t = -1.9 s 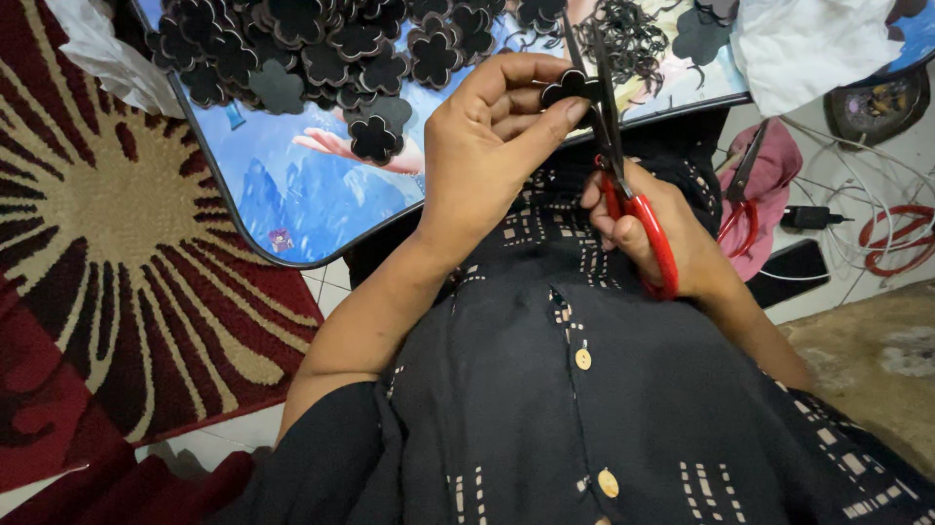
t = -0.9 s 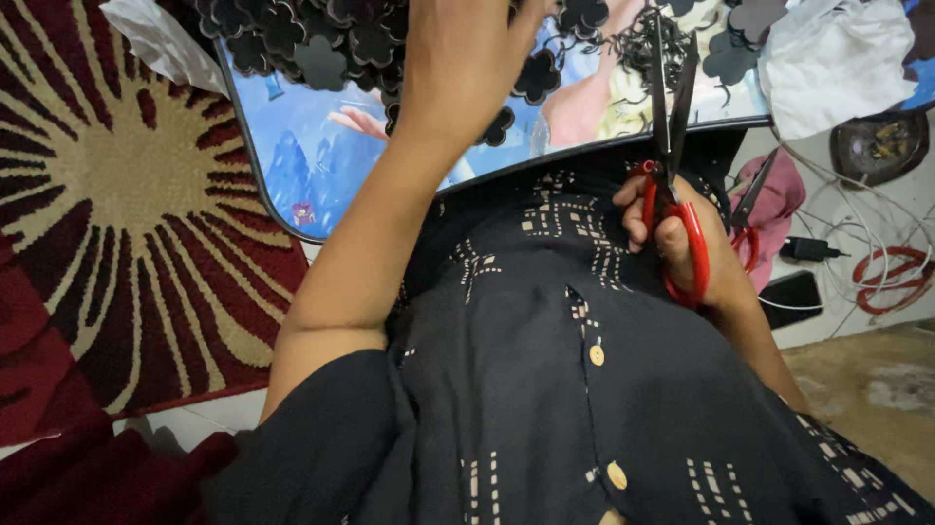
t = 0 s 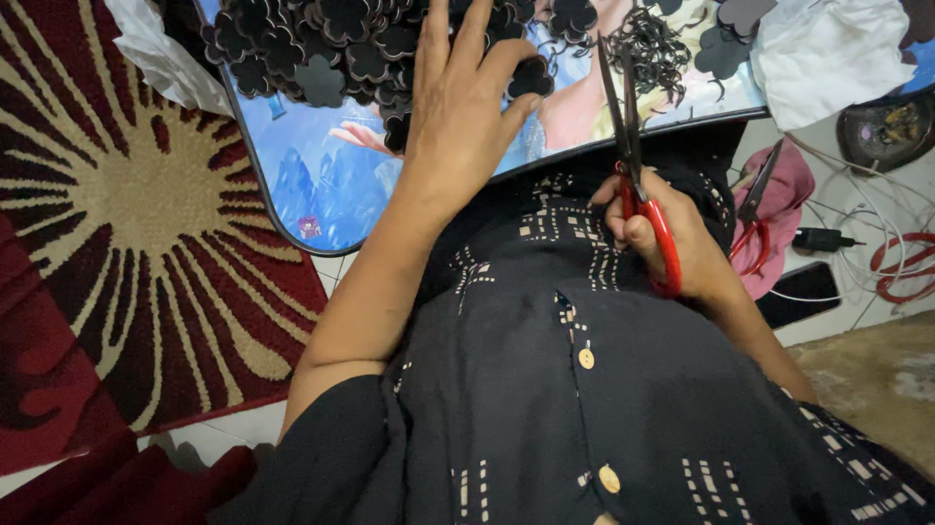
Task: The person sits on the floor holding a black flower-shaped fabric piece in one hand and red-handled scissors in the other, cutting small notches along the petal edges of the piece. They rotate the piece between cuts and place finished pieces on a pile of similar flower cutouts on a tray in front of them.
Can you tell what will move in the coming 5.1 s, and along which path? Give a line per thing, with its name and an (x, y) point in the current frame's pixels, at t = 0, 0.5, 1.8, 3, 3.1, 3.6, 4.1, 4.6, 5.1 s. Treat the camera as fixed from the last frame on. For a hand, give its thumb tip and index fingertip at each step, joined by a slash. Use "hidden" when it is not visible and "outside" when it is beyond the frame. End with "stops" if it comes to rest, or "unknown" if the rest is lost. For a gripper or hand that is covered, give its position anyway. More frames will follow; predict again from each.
black fabric flower: (529, 79) (528, 95) (599, 134) (609, 142) (608, 140) (599, 140) (589, 134) (584, 120) (594, 131)
left hand: (533, 106)/(526, 54) (535, 91)/(526, 65) (597, 138)/(593, 113) (602, 149)/(595, 126) (603, 148)/(594, 124) (594, 148)/(589, 116) (586, 138)/(585, 107) (588, 135)/(571, 88) (595, 145)/(586, 112)
right hand: (630, 227)/(604, 199) (627, 228)/(601, 199) (634, 245)/(595, 195) (633, 238)/(604, 207) (632, 235)/(607, 209) (636, 243)/(611, 218) (637, 245)/(614, 226) (627, 242)/(595, 207) (635, 241)/(590, 193)

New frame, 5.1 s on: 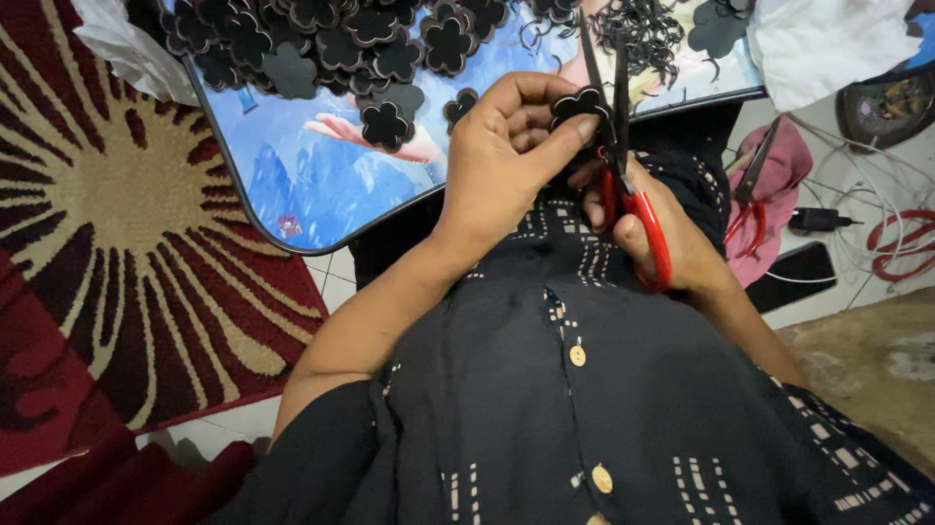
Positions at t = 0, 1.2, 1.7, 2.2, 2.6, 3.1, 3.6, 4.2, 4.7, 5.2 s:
black fabric flower: (581, 114) (585, 111) (578, 110) (574, 106) (569, 106) (585, 109) (598, 126) (600, 133) (594, 123) (593, 132)
left hand: (583, 127)/(573, 93) (585, 127)/(574, 81) (579, 126)/(570, 79) (574, 123)/(561, 83) (571, 116)/(560, 82) (579, 109)/(572, 77) (598, 133)/(593, 103) (601, 137)/(596, 107) (596, 121)/(597, 93) (596, 131)/(595, 100)
right hand: (625, 226)/(580, 177) (632, 222)/(600, 191) (633, 224)/(607, 205) (631, 230)/(614, 212) (628, 230)/(618, 215) (637, 229)/(596, 194) (635, 223)/(591, 185) (636, 228)/(597, 191) (638, 219)/(609, 192) (626, 223)/(592, 181)

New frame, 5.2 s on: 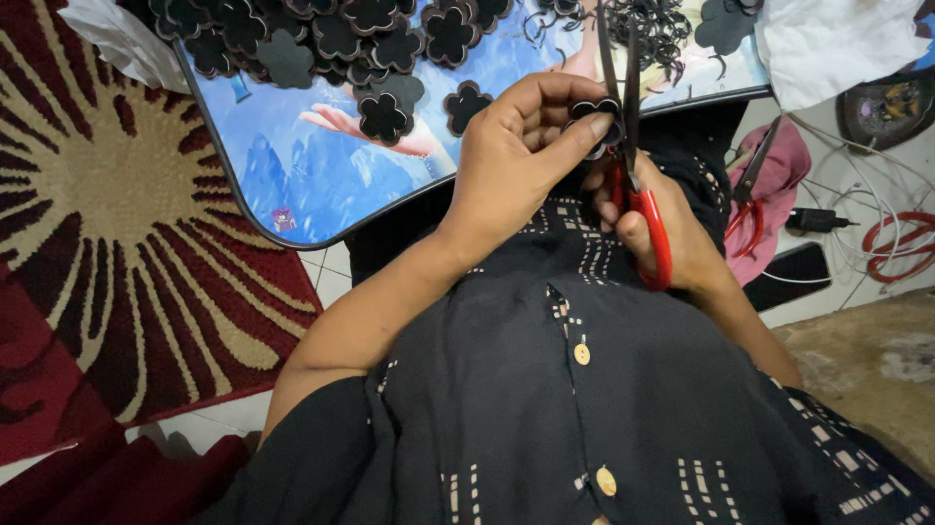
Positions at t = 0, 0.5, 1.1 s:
black fabric flower: (595, 127) (588, 126) (573, 114)
left hand: (597, 127)/(597, 95) (592, 124)/(593, 91) (581, 115)/(577, 83)
right hand: (626, 220)/(592, 177) (627, 220)/(606, 194) (627, 222)/(601, 188)

